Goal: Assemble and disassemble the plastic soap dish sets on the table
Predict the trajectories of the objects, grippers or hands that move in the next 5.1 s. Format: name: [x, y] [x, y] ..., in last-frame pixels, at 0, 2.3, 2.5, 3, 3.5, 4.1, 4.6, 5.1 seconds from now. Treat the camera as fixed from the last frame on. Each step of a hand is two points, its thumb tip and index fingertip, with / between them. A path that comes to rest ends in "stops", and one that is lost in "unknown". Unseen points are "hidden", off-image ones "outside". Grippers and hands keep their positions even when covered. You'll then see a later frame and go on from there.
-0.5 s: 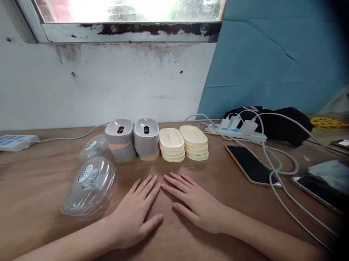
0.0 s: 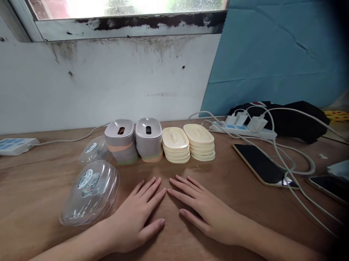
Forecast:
cream soap dish base: [198, 134] [198, 134] [198, 134] [198, 134] [198, 134] [198, 134] [197, 135] [201, 123]

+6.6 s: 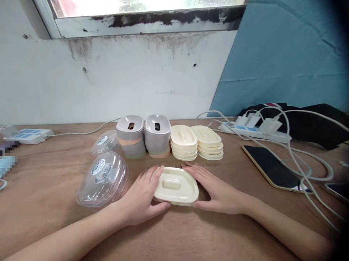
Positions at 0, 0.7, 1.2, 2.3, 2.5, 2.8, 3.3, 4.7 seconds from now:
cream soap dish base: [176, 186] [172, 185] [172, 185] [183, 189] [183, 189] [180, 186] [179, 190] [178, 189]
gray slotted soap dish insert: [158, 125] [160, 124] [163, 111] [151, 161] [152, 161] [153, 160] [178, 181] [178, 184]
left hand: [167, 203]/[166, 168] [171, 136]/[161, 130] [168, 132]/[169, 118] [157, 186]/[155, 170] [157, 187]/[156, 171] [156, 186]/[156, 169] [160, 201]/[180, 192] [171, 198]/[168, 167]
right hand: [192, 205]/[181, 170] [193, 204]/[182, 168] [191, 210]/[183, 167] [203, 214]/[189, 169] [203, 214]/[189, 169] [198, 209]/[187, 167] [194, 209]/[184, 164] [195, 209]/[185, 174]

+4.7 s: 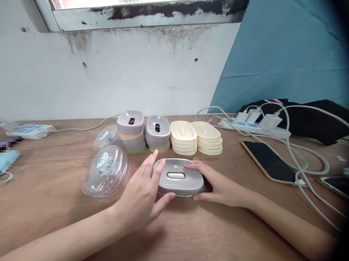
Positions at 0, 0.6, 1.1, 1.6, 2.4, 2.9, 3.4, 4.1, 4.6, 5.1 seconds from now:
cream soap dish base: [177, 181] [177, 180] [178, 182] [180, 182] [178, 184] [177, 183] [179, 186] stops
gray slotted soap dish insert: [177, 176] [177, 176] [179, 177] [180, 177] [179, 179] stops
clear soap dish lid with sticker: [106, 168] [109, 168] [131, 161] [164, 162] [162, 161] [179, 174] [179, 177] stops
left hand: [170, 188]/[168, 159] [112, 177]/[95, 155] [138, 186]/[117, 142] [164, 190]/[155, 151] [164, 187]/[154, 148] [169, 199]/[173, 162] [166, 199]/[175, 169] [171, 200]/[181, 173] stops
right hand: [194, 199]/[184, 167] [194, 197]/[184, 168] [195, 197]/[188, 155] [197, 198]/[188, 157] [198, 200]/[186, 160] [195, 200]/[185, 157] [195, 201]/[191, 149] [198, 203]/[187, 163] [196, 201]/[186, 165] [195, 200]/[184, 158]

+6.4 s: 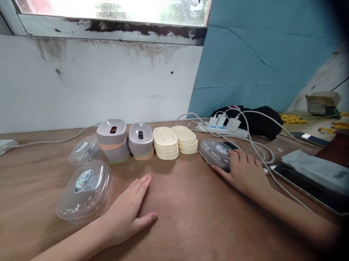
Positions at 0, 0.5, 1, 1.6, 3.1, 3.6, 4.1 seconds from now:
cream soap dish base: [216, 158] [205, 144] stops
gray slotted soap dish insert: [216, 154] [205, 142] stops
clear soap dish lid with sticker: [217, 152] [205, 139] stops
cream soap dish base: [184, 133] [184, 133] [184, 133] [184, 133] [193, 128] [161, 189] [160, 185]
left hand: [153, 214]/[152, 177] [156, 215]/[157, 184] [153, 215]/[151, 179] [150, 212]/[151, 179] [150, 211]/[151, 179] [150, 211]/[151, 173] [148, 207]/[148, 173]
right hand: [214, 163]/[226, 152] [204, 148]/[215, 137] [158, 211]/[145, 185] [160, 207]/[148, 186] [190, 139]/[189, 136] [182, 204]/[173, 188] [175, 198]/[168, 167]

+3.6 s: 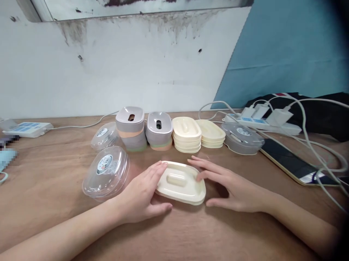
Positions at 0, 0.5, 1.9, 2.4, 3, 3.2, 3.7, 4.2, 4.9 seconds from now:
gray slotted soap dish insert: [159, 123] [159, 123] [158, 118] [202, 146] [179, 172] [179, 173] [181, 177] [179, 176] [176, 174]
right hand: [204, 203]/[194, 184] [196, 194]/[189, 160] [154, 131]/[154, 123] [207, 175]/[203, 153] [205, 191]/[184, 181] [202, 197]/[184, 180] [199, 202]/[185, 160] [197, 199]/[184, 159] [195, 192]/[183, 159]

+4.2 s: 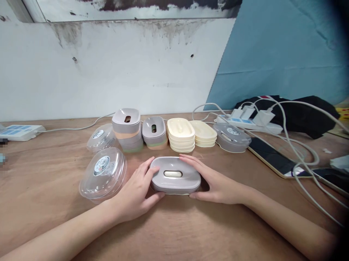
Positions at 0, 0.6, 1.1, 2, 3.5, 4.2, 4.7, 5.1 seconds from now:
cream soap dish base: [175, 180] [172, 178] [171, 178] [172, 179] [170, 184] [174, 189] [247, 148] [237, 129]
gray slotted soap dish insert: [175, 175] [172, 173] [171, 173] [172, 173] [170, 179] [174, 185] [248, 144] [237, 126]
clear soap dish lid with sticker: [103, 172] [103, 172] [106, 170] [144, 145] [171, 175] [175, 181] [250, 138] [239, 122]
left hand: [161, 193]/[164, 169] [163, 192]/[161, 173] [121, 159]/[104, 159] [149, 164]/[130, 130] [164, 199]/[164, 161] [158, 205]/[164, 162] [164, 214]/[165, 164] [164, 215]/[166, 166]
right hand: [192, 195]/[179, 159] [190, 189]/[179, 159] [190, 189]/[178, 159] [189, 190]/[181, 155] [190, 198]/[181, 160] [192, 206]/[184, 169] [245, 163]/[256, 135] [226, 133]/[245, 117]

